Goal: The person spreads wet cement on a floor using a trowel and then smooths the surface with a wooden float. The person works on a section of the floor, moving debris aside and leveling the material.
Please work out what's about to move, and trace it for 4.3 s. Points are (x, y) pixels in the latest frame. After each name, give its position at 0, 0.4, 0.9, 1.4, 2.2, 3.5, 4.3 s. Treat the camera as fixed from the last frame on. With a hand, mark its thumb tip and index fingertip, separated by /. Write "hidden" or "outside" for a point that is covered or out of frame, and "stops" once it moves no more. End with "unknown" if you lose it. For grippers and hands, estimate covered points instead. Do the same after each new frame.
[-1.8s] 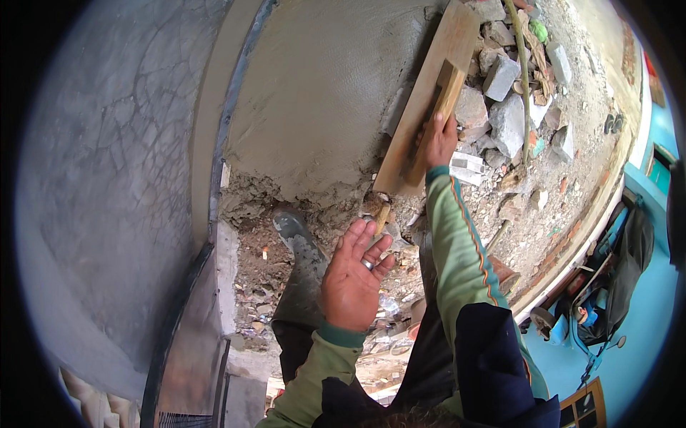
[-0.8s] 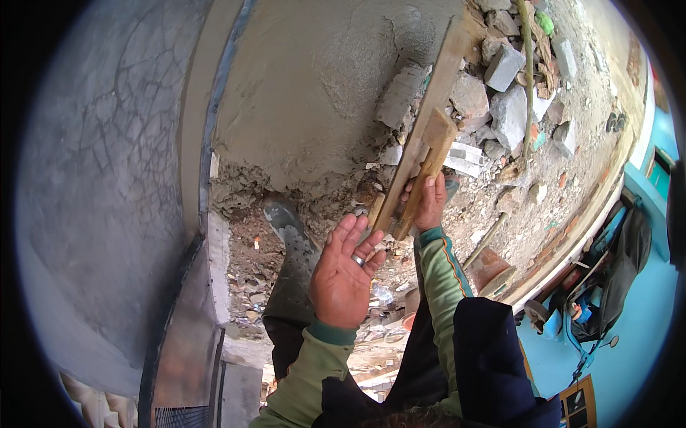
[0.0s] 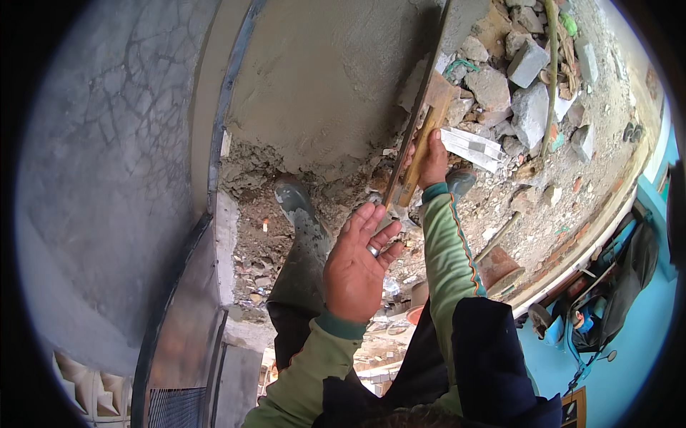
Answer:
long wooden float with handle: (422, 120) (417, 118) (417, 89) (442, 149) (382, 233) (421, 39) (344, 12)
left hand: (345, 225)/(369, 209) (344, 225)/(369, 209) (349, 224)/(372, 208) (356, 227)/(379, 210) (426, 267)/(437, 241) (382, 261)/(403, 228) (304, 234)/(325, 206)
right hand: (435, 131)/(415, 138) (416, 153)/(419, 147) (420, 108)/(427, 101) (430, 185)/(431, 189) (387, 239)/(390, 237) (414, 72)/(429, 47) outside

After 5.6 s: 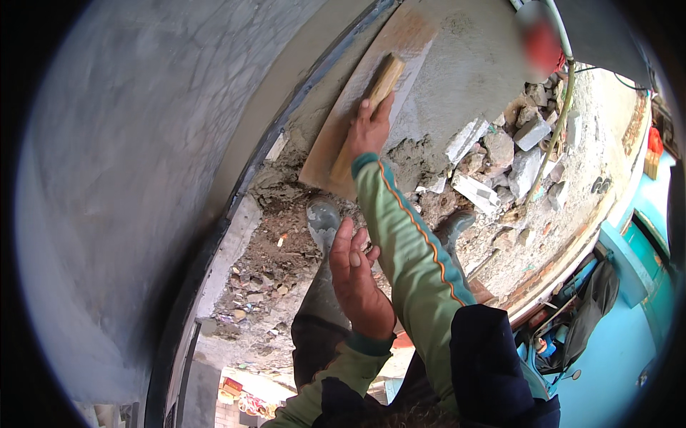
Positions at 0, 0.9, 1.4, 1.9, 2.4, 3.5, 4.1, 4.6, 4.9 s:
long wooden float with handle: (368, 101) (400, 105) (396, 97) (409, 92) (404, 88) (436, 75) (471, 144) (427, 131) (455, 183)
left hand: (351, 254)/(347, 225) (369, 248)/(367, 219) (365, 250)/(370, 223) (372, 252)/(380, 226) (387, 254)/(394, 228) (397, 253)/(400, 230) (409, 250)/(410, 225) stops
right hand: (367, 104)/(390, 96) (401, 110)/(424, 97) (400, 97)/(416, 88) (409, 93)/(427, 85) (405, 88)/(428, 77) (438, 67)/(462, 67) (474, 147)/(490, 147) (419, 136)/(441, 129) (454, 185)/(468, 185)

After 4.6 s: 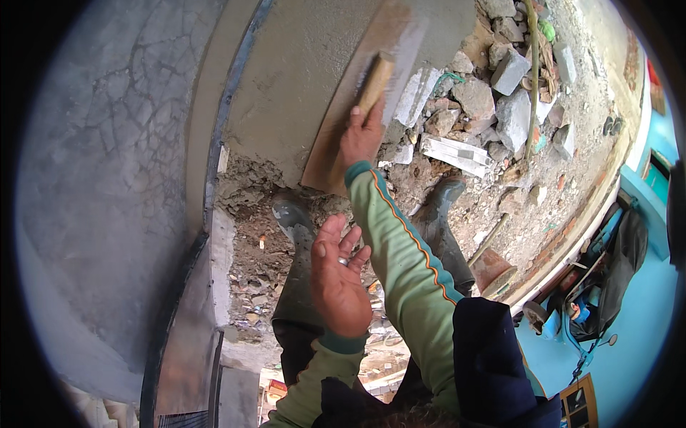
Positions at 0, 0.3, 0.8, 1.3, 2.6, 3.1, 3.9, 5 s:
long wooden float with handle: (363, 101) (418, 150) (378, 58) (341, 112) (322, 145) (340, 126) (338, 143) (379, 53)
left hand: (316, 247)/(331, 219) (319, 246)/(335, 217) (315, 251)/(333, 222) (308, 249)/(329, 219) (319, 260)/(336, 233) (331, 254)/(348, 228) (331, 254)/(350, 227) (347, 249)/(364, 223)
right hand: (355, 109)/(381, 94) (415, 152)/(436, 149) (382, 59)/(399, 42) (356, 127)/(363, 97) (343, 169)/(339, 141) (355, 142)/(352, 114) (360, 169)/(356, 141) (378, 61)/(397, 45)

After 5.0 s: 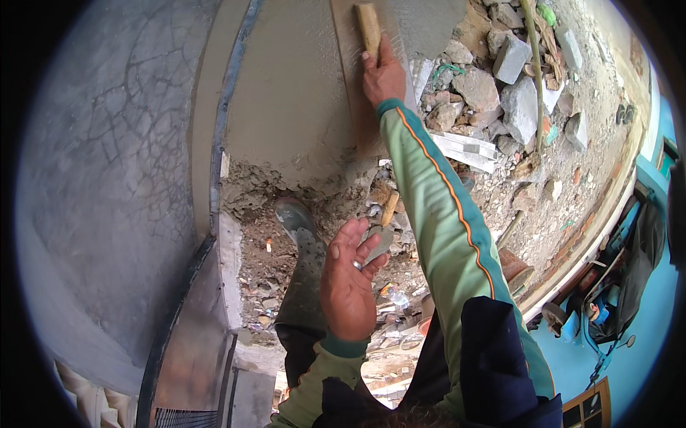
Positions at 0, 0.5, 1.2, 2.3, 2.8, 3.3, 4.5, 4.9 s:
long wooden float with handle: (370, 48) (443, 113) (414, 58) (437, 95) (402, 208) (412, 102) (379, 134) (448, 160)
left hand: (331, 248)/(353, 222) (333, 246)/(355, 221) (330, 244)/(351, 219) (342, 244)/(360, 221) (293, 237)/(307, 213) (285, 260)/(303, 233) (291, 255)/(310, 228) (287, 257)/(309, 229)
right hand: (369, 56)/(387, 39) (444, 122)/(458, 113) (415, 62)/(428, 49) (457, 82)/(444, 89) (412, 216)/(405, 219) (414, 113)/(420, 115) (383, 159)/(395, 149) (447, 158)/(449, 159)

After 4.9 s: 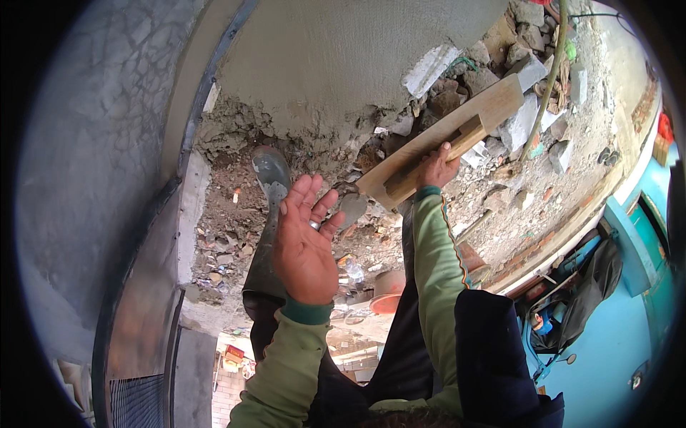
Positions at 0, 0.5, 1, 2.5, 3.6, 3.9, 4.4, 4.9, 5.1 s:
long wooden float with handle: (444, 143) (359, 84) (449, 64) (481, 45) (459, 31) (468, 47) (442, 72) (404, 11) (436, 49)
left hand: (282, 206)/(306, 179) (292, 202)/(315, 178) (294, 201)/(320, 178) (330, 193)/(349, 175) (341, 189)/(360, 173) (331, 190)/(352, 173) (301, 191)/(331, 172) stops
right hand: (445, 142)/(444, 144) (362, 104)/(378, 90) (452, 72)/(458, 75) (483, 45)/(489, 49) (456, 29)/(465, 22) (469, 43)/(478, 42) (439, 79)/(443, 79) (405, 5)/(416, 9) (439, 42)/(445, 47)

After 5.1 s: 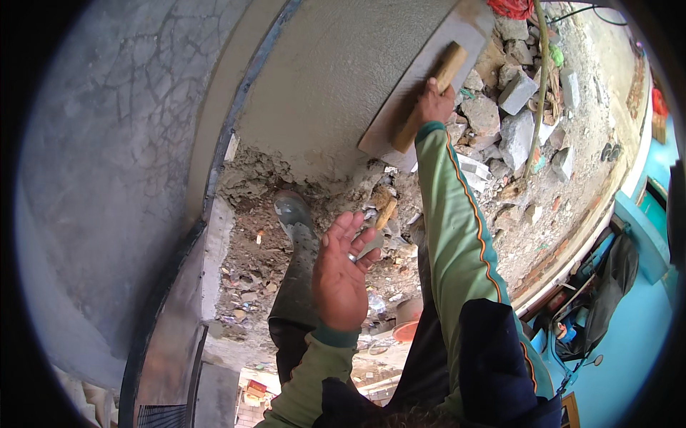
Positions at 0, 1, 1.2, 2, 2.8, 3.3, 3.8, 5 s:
long wooden float with handle: (431, 86) (558, 243) (573, 251) (559, 192) (576, 190) (577, 188) (552, 192) (427, 269)
left hand: (323, 236)/(350, 216) (318, 382)/(307, 374) (341, 377)/(339, 374) (429, 369)/(426, 362) (543, 303)/(545, 295) (518, 334)/(516, 327) (520, 337)/(519, 331) (452, 384)/(449, 377)
right hand: (433, 79)/(439, 82) (564, 250)/(563, 240) (572, 261)/(572, 252) (585, 192)/(581, 176) (601, 193)/(589, 175) (601, 186)/(586, 174) (594, 190)/(581, 177) (435, 277)/(418, 265)

